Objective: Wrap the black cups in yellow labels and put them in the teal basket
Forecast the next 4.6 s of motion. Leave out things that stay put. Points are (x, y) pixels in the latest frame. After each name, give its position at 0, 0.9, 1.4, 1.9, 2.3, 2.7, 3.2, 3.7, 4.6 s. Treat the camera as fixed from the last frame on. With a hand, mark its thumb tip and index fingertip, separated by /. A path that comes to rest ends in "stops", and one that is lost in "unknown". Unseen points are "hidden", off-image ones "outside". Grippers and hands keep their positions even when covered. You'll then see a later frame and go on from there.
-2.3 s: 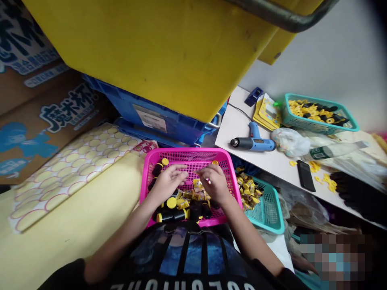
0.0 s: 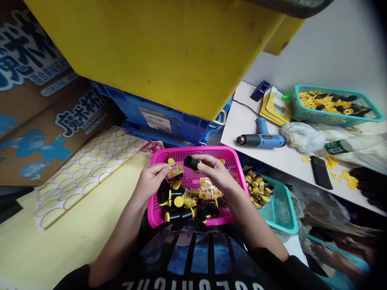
yellow label sleeve: (175, 170) (178, 168) (180, 172) (183, 175) (229, 175) hidden hidden hidden hidden
black cup with yellow cap: (192, 163) (190, 168) (186, 173) (187, 175) (231, 176) hidden hidden hidden hidden
yellow label sleeve: hidden hidden hidden hidden hidden hidden (214, 165) (203, 170) (205, 161)
left hand: (172, 167)/(173, 165) (176, 162)/(178, 161) (190, 177)/(186, 167) (195, 180)/(190, 171) (203, 175)/(200, 157) (201, 168)/(199, 163) (193, 166)/(193, 165) (201, 170)/(198, 168) (199, 173)/(193, 173)
right hand: (197, 165)/(194, 158) (191, 173)/(194, 160) (196, 168)/(187, 163) (197, 169)/(186, 171) (233, 181)/(235, 171) (218, 171)/(218, 173) (214, 165)/(214, 165) (208, 172)/(203, 173) (206, 163)/(207, 163)

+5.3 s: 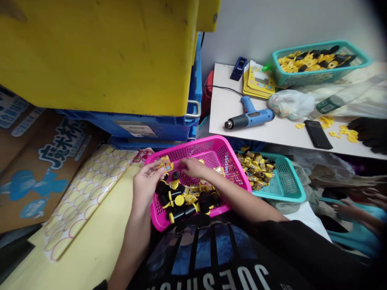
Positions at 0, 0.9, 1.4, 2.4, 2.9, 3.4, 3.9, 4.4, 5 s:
yellow label sleeve: (164, 164) (173, 167) (175, 170) (180, 178) (198, 177) hidden hidden hidden hidden
black cup with yellow cap: (175, 175) (186, 164) (182, 167) (185, 178) (204, 177) hidden hidden hidden hidden
yellow label sleeve: hidden hidden hidden hidden hidden hidden (206, 167) (185, 174) (158, 168)
left hand: (168, 167)/(162, 161) (171, 168)/(168, 165) (184, 173)/(178, 164) (188, 183)/(182, 171) (193, 179)/(185, 159) (174, 167)/(174, 161) (184, 170)/(184, 166) (179, 175)/(175, 161) (156, 169)/(155, 166)
right hand: (181, 170)/(175, 166) (188, 171)/(187, 160) (185, 175)/(185, 163) (200, 176)/(184, 167) (210, 183)/(208, 169) (218, 169)/(218, 169) (207, 171)/(205, 173) (179, 171)/(180, 175) (167, 172)/(175, 175)

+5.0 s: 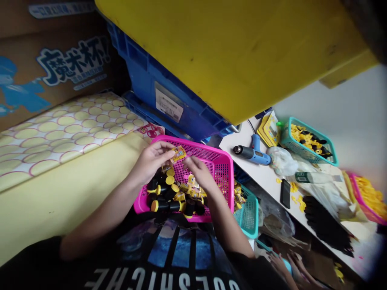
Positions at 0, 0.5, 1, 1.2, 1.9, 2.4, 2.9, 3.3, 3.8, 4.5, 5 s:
yellow label sleeve: (178, 154) (173, 156) (182, 163) (187, 164) (194, 166) (202, 172) hidden hidden hidden hidden hidden
black cup with yellow cap: hidden (193, 160) (197, 163) (199, 165) (199, 168) (206, 174) hidden hidden hidden hidden hidden
yellow label sleeve: hidden hidden hidden hidden hidden hidden hidden (195, 175) (204, 169) (201, 166) (182, 156)
black cup with yellow cap: hidden hidden hidden hidden hidden hidden (188, 172) (188, 172) hidden hidden (179, 169)
left hand: (177, 154)/(174, 149) (170, 153)/(169, 152) (182, 158)/(179, 155) (188, 159)/(184, 156) (201, 173)/(197, 163) (210, 174)/(203, 159) (199, 162)/(197, 158) (188, 157)/(185, 154) (196, 163)/(192, 163) (203, 168)/(198, 152) (180, 153)/(176, 150)
right hand: (182, 162)/(182, 168) (194, 165)/(195, 158) (203, 164)/(200, 159) (203, 165)/(200, 160) (209, 169)/(195, 164) (211, 182)/(208, 165) (205, 178)/(205, 177) (199, 175)/(199, 174) (207, 170)/(205, 172) (204, 162)/(204, 174) (184, 171)/(178, 167)

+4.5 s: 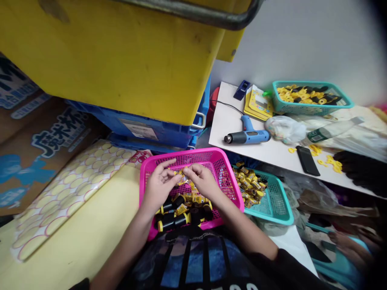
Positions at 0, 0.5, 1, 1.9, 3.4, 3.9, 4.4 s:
yellow label sleeve: (181, 175) (161, 172) (164, 175) (168, 181) hidden hidden hidden
black cup with yellow cap: hidden (176, 182) (179, 171) (175, 180) hidden hidden hidden
left hand: (181, 176)/(176, 162) (156, 171)/(156, 168) (160, 171)/(161, 169) (178, 185)/(173, 175) (162, 174)/(163, 170) (175, 193)/(177, 188) (178, 187)/(176, 175)
right hand: (181, 170)/(189, 180) (180, 183)/(173, 181) (181, 177)/(182, 167) (183, 177)/(171, 171) (265, 178)/(264, 174) (190, 177)/(188, 172) (202, 175)/(202, 174)

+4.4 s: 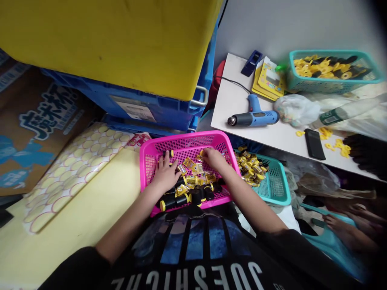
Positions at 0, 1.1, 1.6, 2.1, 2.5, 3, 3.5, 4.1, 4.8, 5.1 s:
yellow label sleeve: (200, 159) (186, 155) (160, 147) (159, 155) (166, 158) (171, 159) (176, 164) (209, 161) hidden hidden
black cup with yellow cap: hidden hidden hidden (180, 150) (181, 154) (180, 157) (182, 163) (215, 161) hidden hidden
left hand: (179, 169)/(176, 158) (184, 164)/(178, 156) (158, 148)/(153, 145) (152, 154)/(154, 153) (160, 156)/(163, 155) (177, 162)/(174, 154) (186, 168)/(182, 159) (195, 167)/(189, 151) (177, 161)/(178, 158) (177, 159)/(179, 156)
right hand: (204, 159)/(203, 158) (189, 158)/(189, 164) (176, 142)/(174, 148) (181, 156)/(179, 145) (186, 157)/(183, 147) (183, 164)/(184, 147) (189, 156)/(176, 158) (216, 170)/(216, 156) (194, 159)/(196, 155) (200, 162)/(201, 163)

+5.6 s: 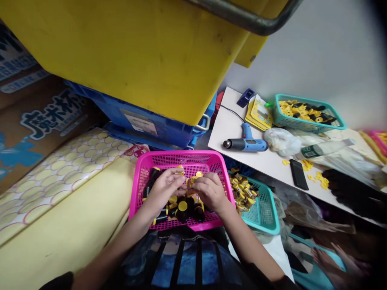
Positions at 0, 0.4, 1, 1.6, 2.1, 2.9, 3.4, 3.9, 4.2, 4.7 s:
yellow label sleeve: (190, 184) (183, 177) (176, 173) (165, 170) (151, 169) (166, 174) (170, 173) (177, 181) (177, 183) (180, 187)
black cup with yellow cap: hidden hidden hidden hidden hidden (181, 172) (184, 174) (184, 181) (182, 183) (185, 187)
left hand: (188, 178)/(185, 173) (183, 180)/(178, 168) (174, 175)/(170, 164) (164, 171)/(161, 163) (148, 168)/(147, 165) (161, 173)/(160, 170) (172, 178)/(171, 167) (186, 187)/(181, 175) (189, 190)/(183, 177) (191, 192)/(188, 181)
right hand: (193, 188)/(189, 189) (201, 173)/(195, 176) (176, 177)/(178, 178) (170, 166)/(171, 174) (156, 197)/(154, 191) (184, 176)/(185, 168) (183, 181)/(187, 170) (195, 178)/(185, 170) (191, 179)/(178, 174) (194, 181)/(180, 170)

